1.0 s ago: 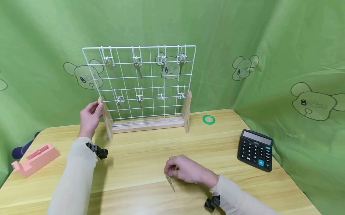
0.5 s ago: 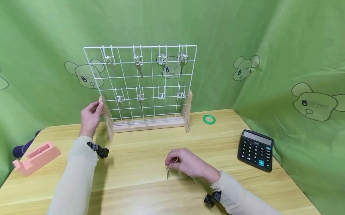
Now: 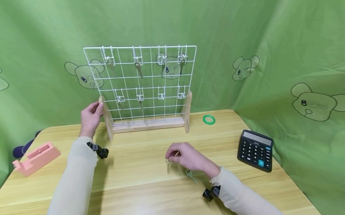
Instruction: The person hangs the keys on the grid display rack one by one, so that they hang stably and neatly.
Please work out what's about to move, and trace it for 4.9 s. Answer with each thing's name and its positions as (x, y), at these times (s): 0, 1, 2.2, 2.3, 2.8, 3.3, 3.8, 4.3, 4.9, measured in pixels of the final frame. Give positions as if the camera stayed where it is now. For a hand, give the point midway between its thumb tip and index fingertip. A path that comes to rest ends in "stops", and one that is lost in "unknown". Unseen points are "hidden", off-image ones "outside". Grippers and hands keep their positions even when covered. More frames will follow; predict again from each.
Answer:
silver key with ring: (168, 166) (167, 141) (166, 126) (165, 125) (164, 119) (165, 109) (164, 107) (165, 106) (163, 102)
right hand: (176, 158) (176, 135) (175, 120) (174, 118) (173, 111) (174, 103) (174, 100) (174, 100) (179, 107)

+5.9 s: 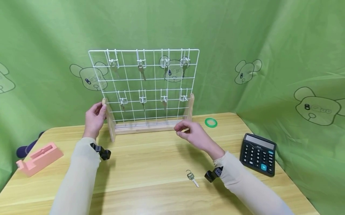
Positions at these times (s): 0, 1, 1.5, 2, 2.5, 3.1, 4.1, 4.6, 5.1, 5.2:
silver key with ring: (192, 178) (192, 178) (192, 178) (192, 178) (194, 179) (192, 179) (185, 169) (185, 165) (184, 156) (184, 154)
right hand: (184, 131) (196, 159) (197, 166) (197, 169) (198, 169) (196, 171) (193, 163) (193, 159) (193, 150) (193, 148)

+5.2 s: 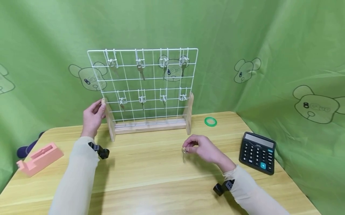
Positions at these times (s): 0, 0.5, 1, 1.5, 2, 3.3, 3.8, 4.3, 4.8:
silver key with ring: (184, 153) (184, 150) (184, 145) (185, 130) (184, 126) (184, 114) (187, 108) stops
right hand: (193, 147) (192, 144) (193, 139) (194, 125) (194, 120) (195, 107) (197, 102) stops

